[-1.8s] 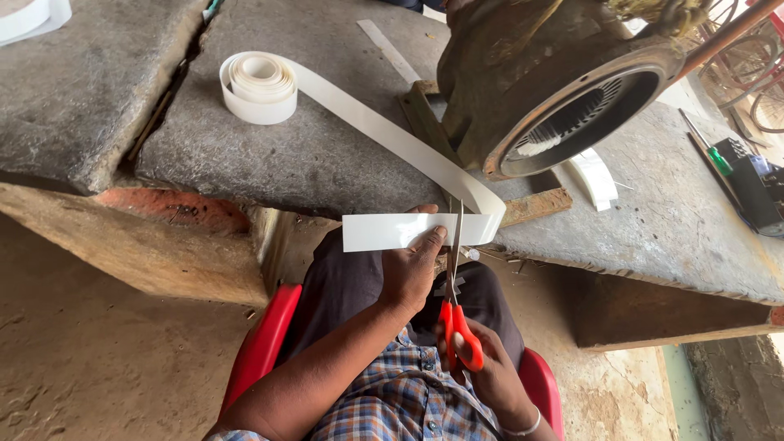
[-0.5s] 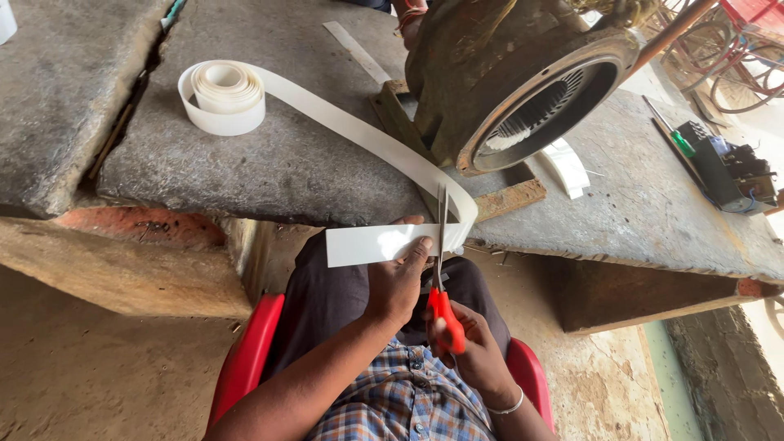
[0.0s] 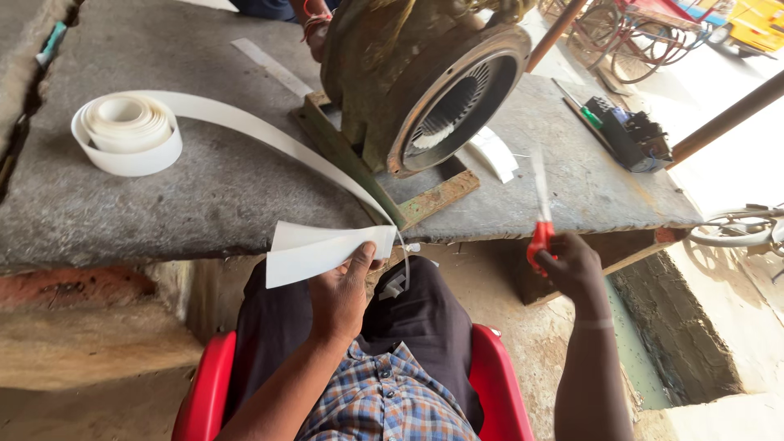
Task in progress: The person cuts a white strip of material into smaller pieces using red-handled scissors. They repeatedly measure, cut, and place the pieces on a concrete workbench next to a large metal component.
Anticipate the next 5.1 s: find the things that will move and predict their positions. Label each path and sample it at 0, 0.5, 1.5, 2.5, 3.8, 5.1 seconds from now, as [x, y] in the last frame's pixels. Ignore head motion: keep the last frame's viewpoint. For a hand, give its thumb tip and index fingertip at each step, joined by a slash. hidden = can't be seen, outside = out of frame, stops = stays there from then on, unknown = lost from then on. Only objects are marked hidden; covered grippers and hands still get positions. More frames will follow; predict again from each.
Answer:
red-handled scissors: [543, 220] [522, 214] [522, 214] [522, 214] [522, 214] [525, 206]
small roll of white strip: [127, 132] [127, 132] [121, 133] [85, 143] [120, 125] [148, 127]
white strip piece: [328, 255] [385, 262] [362, 229] [341, 242] [250, 233] [207, 228]
white strip piece: [316, 235] [418, 255] hidden hidden hidden hidden
left hand: [370, 246]/[372, 239] [417, 271]/[415, 256] [368, 258]/[358, 232] [344, 240]/[365, 230] [194, 219]/[217, 199] [272, 214]/[255, 193]
right hand: [535, 249]/[545, 242] [472, 266]/[459, 242] [414, 224]/[404, 224] [354, 269]/[388, 218] [323, 242]/[320, 230] [523, 228]/[532, 236]

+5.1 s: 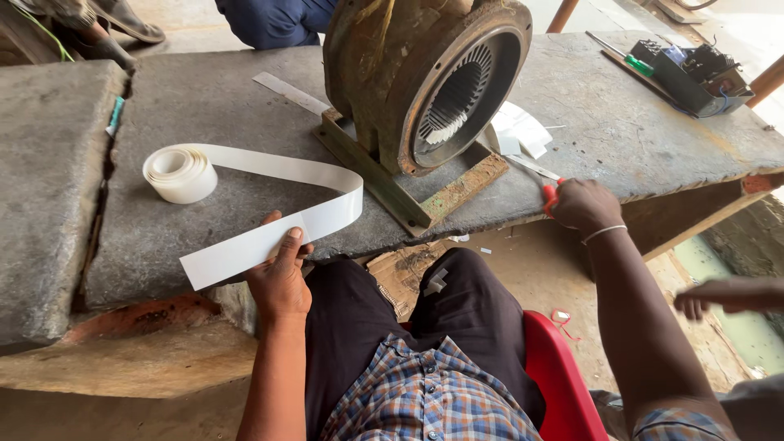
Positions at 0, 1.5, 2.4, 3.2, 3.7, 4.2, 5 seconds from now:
red-handled scissors: [550, 180] [357, 329] [310, 285] [314, 286] [348, 278] [539, 193] [532, 191]
white strip piece: [243, 252] [245, 252] [243, 256] [243, 257] [230, 259] [291, 244] [346, 231]
white strip piece: hidden hidden hidden hidden hidden [321, 225] [607, 74]
left hand: [295, 230]/[280, 214] [286, 232]/[272, 216] [283, 233]/[267, 220] [283, 233]/[270, 219] [273, 233]/[258, 219] [336, 234]/[341, 231] [387, 251]/[379, 228]
right hand: [555, 202]/[567, 209] [393, 339]/[375, 350] [332, 306]/[327, 316] [330, 308]/[329, 316] [361, 312]/[357, 304] [544, 216]/[548, 210] [596, 115]/[603, 99]

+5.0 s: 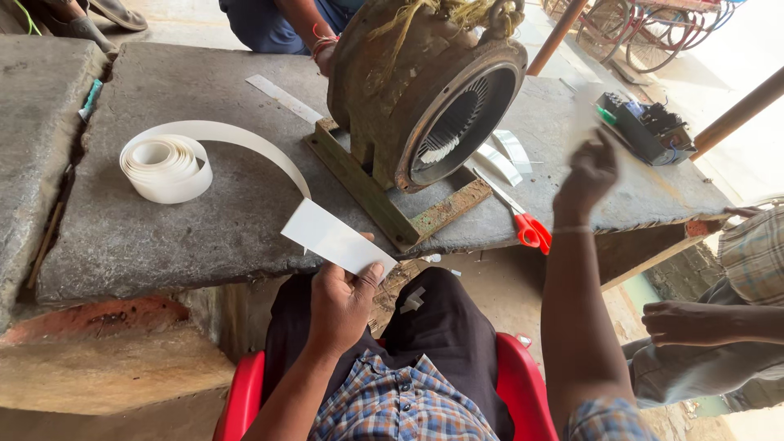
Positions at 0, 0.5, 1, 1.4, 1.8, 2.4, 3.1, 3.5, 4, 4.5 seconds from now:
small roll of white strip: [167, 167] [167, 167] [140, 168] [115, 167] [137, 170] [140, 175] [153, 175] [143, 168] stops
white strip piece: [338, 240] [424, 274] [486, 254] [467, 261] [460, 275] [401, 301] [398, 302] [373, 274] [385, 310] [345, 282]
left hand: [378, 263]/[371, 240] [419, 309]/[413, 294] [278, 237]/[257, 214] [107, 261]/[98, 225] [248, 281]/[237, 281] [375, 284]/[360, 250] [379, 292]/[400, 279] [388, 280]/[403, 268] [394, 278]/[409, 280] [326, 261]/[353, 252]
right hand: [576, 149]/[584, 135] [444, 281]/[440, 273] [496, 267]/[492, 261] [478, 271]/[473, 262] [470, 287]/[464, 274] [412, 313]/[411, 312] [408, 319]/[417, 294] [410, 313]/[427, 283] [383, 289]/[375, 256] [397, 299]/[391, 274]

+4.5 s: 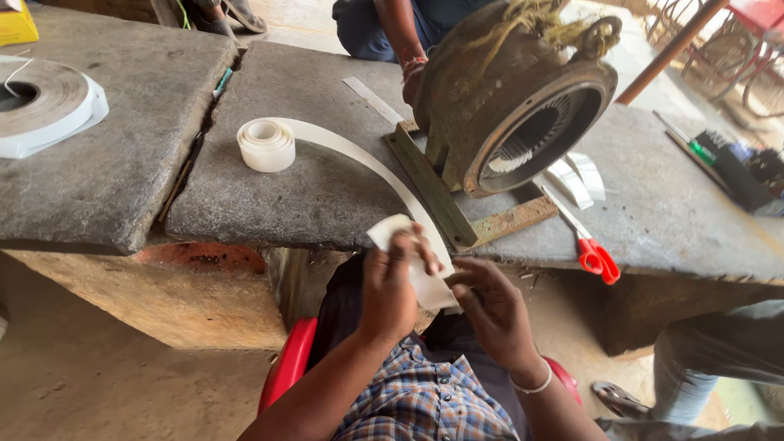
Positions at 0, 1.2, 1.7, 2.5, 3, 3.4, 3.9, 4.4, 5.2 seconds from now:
red-handled scissors: [584, 238] [577, 236] [580, 256] [414, 296] [415, 299] [418, 292] [419, 290] [420, 286] [585, 237]
white strip piece: [414, 262] [341, 231] [344, 236] [360, 248] [361, 247] [359, 247] [362, 248] [365, 249] [396, 250]
left hand: [403, 239]/[425, 237] [387, 228]/[377, 209] [389, 229]/[380, 212] [398, 238]/[392, 221] [400, 239]/[394, 223] [400, 237]/[392, 220] [403, 238]/[395, 221] [405, 240]/[398, 224] [435, 259]/[434, 253]
right hand: [457, 287]/[455, 264] [588, 255]/[593, 253] [590, 284]/[573, 275] [424, 324]/[408, 327] [419, 327]/[412, 335] [430, 326]/[411, 328] [429, 323]/[413, 327] [424, 319]/[417, 323] [606, 254]/[602, 258]

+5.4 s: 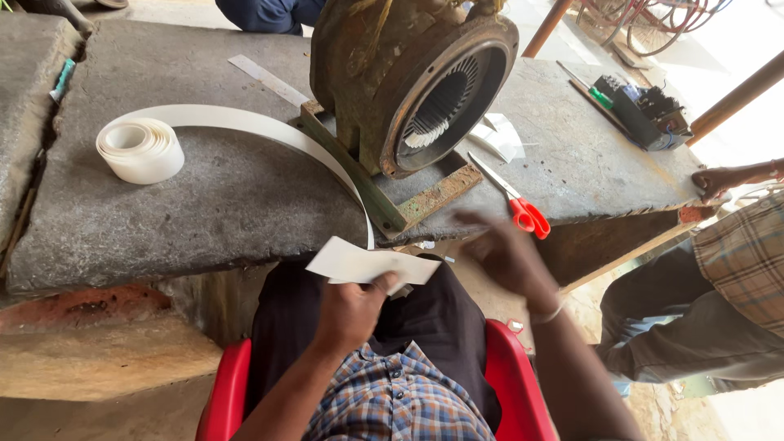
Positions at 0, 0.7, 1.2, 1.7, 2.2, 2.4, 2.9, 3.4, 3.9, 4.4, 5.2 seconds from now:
red-handled scissors: [514, 198] [514, 198] [514, 198] [514, 198] [514, 198] [514, 198] [514, 198] [514, 198] [514, 198] [518, 198] [480, 287]
small roll of white strip: [141, 149] [141, 149] [121, 162] [104, 171] [116, 162] [107, 167] [86, 167] [129, 155] [134, 158] [145, 151] [118, 157]
white strip piece: [365, 266] [227, 220] [348, 218] [342, 219] [319, 241] [328, 244] [295, 256] [244, 261] [261, 237] [225, 233] [221, 239]
left hand: [395, 275]/[394, 265] [286, 234]/[265, 221] [335, 252]/[332, 234] [345, 258]/[333, 227] [331, 241]/[346, 232] [346, 249]/[359, 241] [303, 249]/[328, 245] [174, 249]/[195, 227] [326, 247]/[323, 215] [289, 225]/[276, 201] [277, 226]/[264, 206]
right hand: [463, 244]/[463, 217] [508, 154]/[510, 146] [382, 219]/[372, 225] [363, 246]/[357, 214] [341, 264]/[352, 212] [323, 268]/[321, 214] [309, 299]/[309, 235] [321, 266]/[315, 246] [334, 237]/[330, 229] [518, 206]/[530, 194] [490, 293]/[468, 281]

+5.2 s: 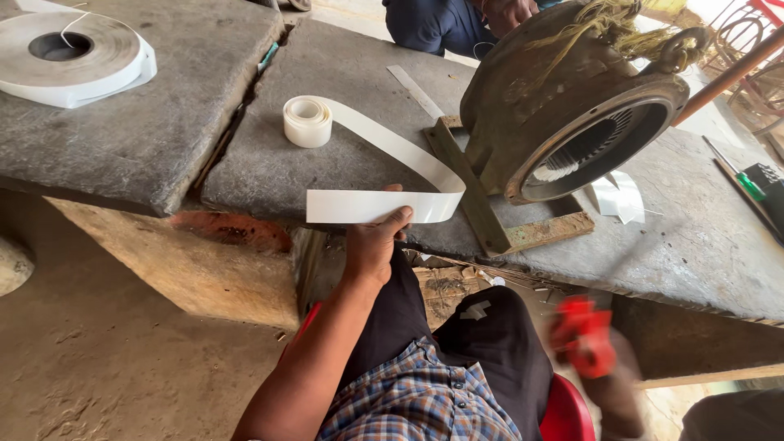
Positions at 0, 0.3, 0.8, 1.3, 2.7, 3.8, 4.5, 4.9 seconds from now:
red-handled scissors: [581, 328] [442, 305] [428, 271] [429, 272] [644, 273] [640, 264] stops
small roll of white strip: [307, 121] [319, 128] [314, 123] [317, 126] [324, 120] [324, 120] [315, 124] [313, 124]
white strip piece: [359, 207] [368, 214] [372, 217] [374, 219] [422, 219] [366, 181] [466, 194] [443, 216]
left hand: [408, 211]/[399, 191] [415, 215]/[406, 195] [416, 217]/[407, 198] [420, 218]/[410, 199] [458, 239]/[457, 238] [405, 207]/[406, 205] [457, 231]/[444, 224] [447, 223]/[464, 214]
right hand: [590, 338]/[564, 320] [464, 337]/[437, 345] [430, 302]/[416, 306] [429, 301]/[420, 306] [655, 297]/[662, 293] [554, 221]/[547, 210] [480, 222]/[463, 219] [445, 255]/[479, 197]

